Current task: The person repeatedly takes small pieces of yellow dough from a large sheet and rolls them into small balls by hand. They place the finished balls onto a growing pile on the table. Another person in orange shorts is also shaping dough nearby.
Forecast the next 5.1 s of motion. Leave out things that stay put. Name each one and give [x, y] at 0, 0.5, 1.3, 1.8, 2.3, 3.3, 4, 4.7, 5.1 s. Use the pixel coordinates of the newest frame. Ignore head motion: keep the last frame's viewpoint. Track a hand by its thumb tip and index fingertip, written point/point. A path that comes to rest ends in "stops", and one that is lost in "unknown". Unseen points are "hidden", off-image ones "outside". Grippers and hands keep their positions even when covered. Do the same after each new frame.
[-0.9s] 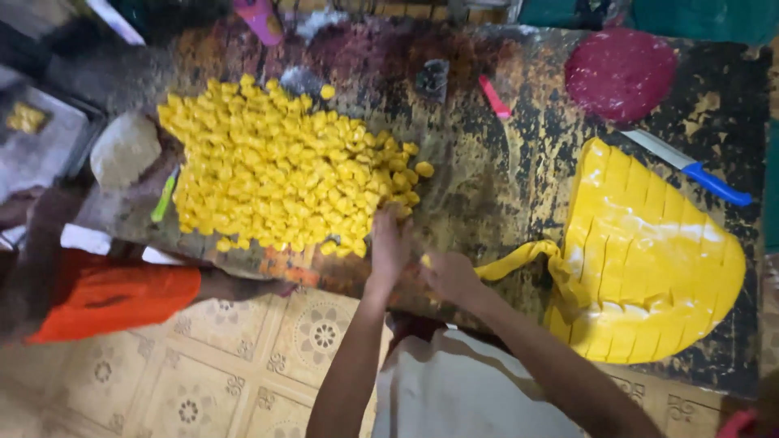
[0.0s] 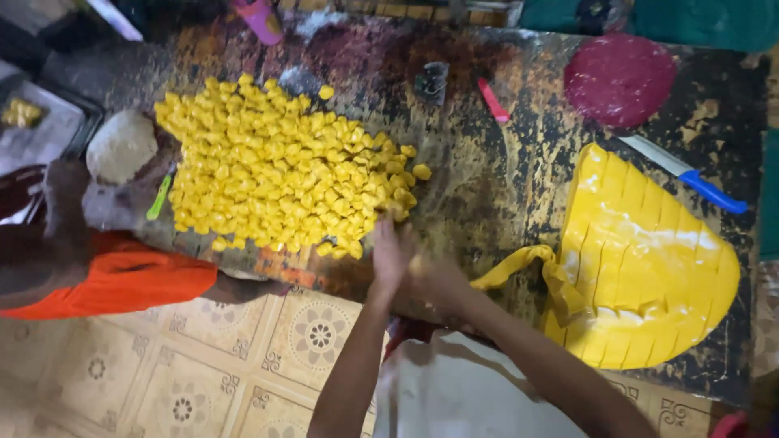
left hand: [411, 229]/[395, 220] [415, 261]/[411, 285] [418, 259]/[414, 278] [426, 264]/[428, 258] [414, 228]/[402, 232] [429, 271]/[427, 246] [430, 256]/[431, 246] [422, 245]/[409, 215] [430, 250]/[425, 267]
right hand: [409, 284]/[416, 271] [415, 299]/[425, 289] [418, 293]/[426, 280] [420, 278]/[417, 254] [417, 297]/[422, 285] [434, 258]/[426, 259] [422, 293]/[424, 269] [427, 270]/[432, 248] [429, 288]/[443, 282]

